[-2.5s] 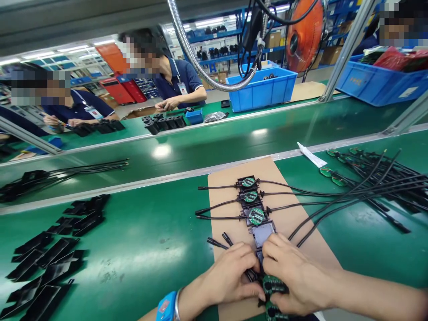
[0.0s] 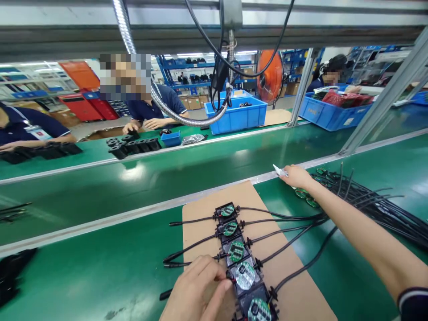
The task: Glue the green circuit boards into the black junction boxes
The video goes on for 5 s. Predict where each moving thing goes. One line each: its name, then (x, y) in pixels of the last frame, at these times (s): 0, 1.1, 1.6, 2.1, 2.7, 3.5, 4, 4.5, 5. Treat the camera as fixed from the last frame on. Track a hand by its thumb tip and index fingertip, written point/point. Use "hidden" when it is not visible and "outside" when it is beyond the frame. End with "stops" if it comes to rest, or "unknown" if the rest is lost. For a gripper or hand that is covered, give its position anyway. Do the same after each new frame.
white glue tube: (282, 172) (221, 213) (224, 220) (221, 220) (214, 218) (209, 223) (223, 215) (215, 204) (216, 195)
left hand: (223, 281)/(221, 289) (230, 232)/(239, 232) (232, 228)/(238, 226) (234, 223)/(230, 218) (233, 223)/(233, 222) (236, 229)/(235, 225) (231, 221)/(239, 227) (231, 206)/(245, 220) (229, 242)/(231, 220)
right hand: (278, 176)/(280, 175) (231, 230)/(236, 245) (233, 229)/(232, 241) (234, 227)/(233, 227) (226, 238)/(233, 239) (234, 240)/(235, 235) (231, 226)/(237, 215) (230, 212)/(225, 198) (228, 196)/(231, 199)

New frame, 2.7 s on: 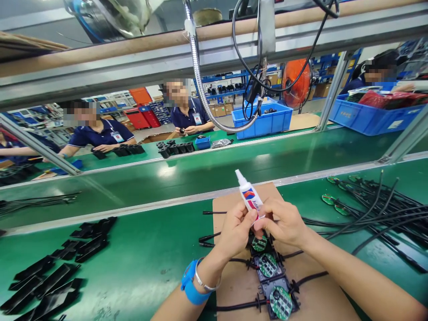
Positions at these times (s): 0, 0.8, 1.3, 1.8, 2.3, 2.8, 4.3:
white glue tube: (251, 197) (248, 199) (254, 199) (243, 192) (240, 187) (233, 186) (238, 185)
left hand: (261, 208)/(260, 211) (264, 212)/(262, 213) (259, 209)/(265, 217) (258, 198)/(269, 214) (253, 232)/(255, 214) stops
right hand: (255, 220)/(260, 223) (262, 222)/(263, 219) (258, 213)/(263, 207) (256, 204)/(251, 193) (253, 193)/(255, 196) (247, 193)/(250, 196) (253, 192)/(254, 195)

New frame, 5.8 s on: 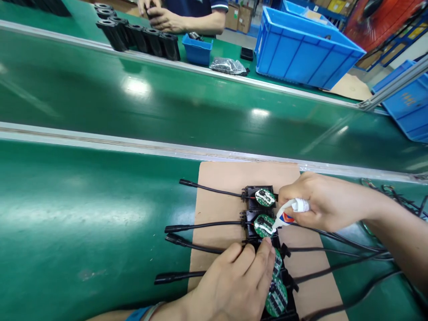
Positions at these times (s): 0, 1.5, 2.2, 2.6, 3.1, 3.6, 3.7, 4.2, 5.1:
white glue tube: (288, 212) (292, 267) (287, 249) (319, 309) outside outside outside outside outside
left hand: (267, 278)/(276, 249) (270, 320)/(281, 295) outside/(280, 294) outside outside outside outside outside outside
right hand: (294, 213)/(290, 219) (305, 264)/(312, 268) (295, 248)/(302, 254) (322, 293)/(316, 300) (313, 312)/(318, 319) (324, 315)/outside (321, 311)/(327, 319) (324, 309)/(326, 317) outside

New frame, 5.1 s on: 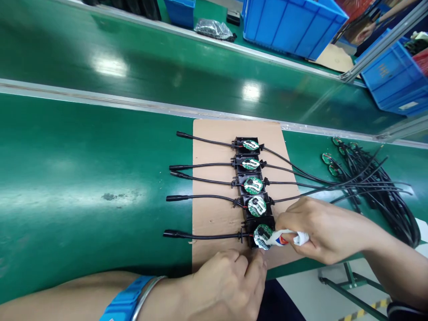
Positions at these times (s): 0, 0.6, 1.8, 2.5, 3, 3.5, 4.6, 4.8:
white glue tube: (285, 237) (285, 227) (289, 237) (308, 133) (313, 137) stops
round green circuit board with cables: (263, 236) (263, 236) (263, 236) (263, 236) (264, 238) (271, 237) (258, 229) (257, 229)
left hand: (251, 285)/(265, 267) (253, 282)/(268, 264) (255, 282)/(262, 266) (254, 264)/(267, 257) (233, 234)/(239, 231) (255, 244)/(246, 249) (246, 240)/(249, 239) (238, 243)/(245, 242)
right hand: (289, 240)/(297, 245) (289, 228)/(291, 233) (300, 242)/(293, 246) (312, 129)/(316, 129) (294, 224)/(290, 222) (304, 256)/(295, 258) (270, 250)/(263, 242) (272, 249)/(265, 246)

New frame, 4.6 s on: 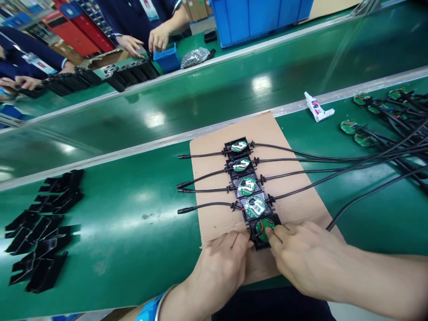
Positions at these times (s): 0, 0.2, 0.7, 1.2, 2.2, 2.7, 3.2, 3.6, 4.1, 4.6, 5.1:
black junction box: (265, 231) (265, 231) (267, 231) (270, 230) (270, 229) (266, 233) (264, 240) stops
left hand: (243, 244)/(250, 242) (240, 247)/(249, 245) (259, 254)/(270, 243) (257, 250)/(271, 245) (264, 256)/(279, 228) (242, 237)/(248, 237) (238, 225)/(244, 223) (229, 219)/(232, 215) (242, 209)/(242, 208) (237, 213)/(241, 210) (234, 217)/(239, 218)
right hand: (280, 253)/(272, 245) (282, 251)/(274, 248) (294, 256)/(281, 244) (294, 232)/(298, 242) (290, 228)/(287, 234) (278, 250)/(264, 233) (266, 240)/(257, 228) (293, 214)/(281, 214) (289, 218)/(277, 225) (269, 221)/(259, 213) (266, 219)/(264, 222)

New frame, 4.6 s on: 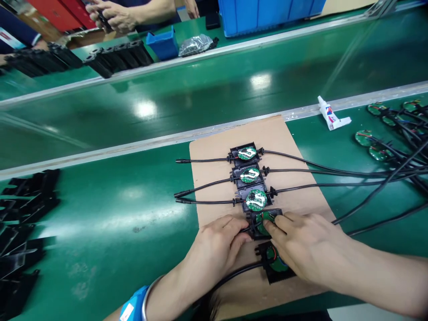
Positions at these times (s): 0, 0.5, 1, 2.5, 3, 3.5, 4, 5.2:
left hand: (246, 231)/(251, 228) (242, 234)/(248, 235) (265, 241)/(272, 234) (257, 243)/(270, 233) (246, 226)/(252, 228) (228, 203)/(230, 204) (238, 203)/(238, 205) (244, 210)/(253, 204)
right hand: (280, 240)/(269, 230) (279, 238)/(275, 240) (297, 238)/(295, 245) (293, 226)/(284, 227) (255, 241)/(252, 223) (292, 194)/(281, 191) (287, 207)/(278, 214) (279, 209)/(266, 202)

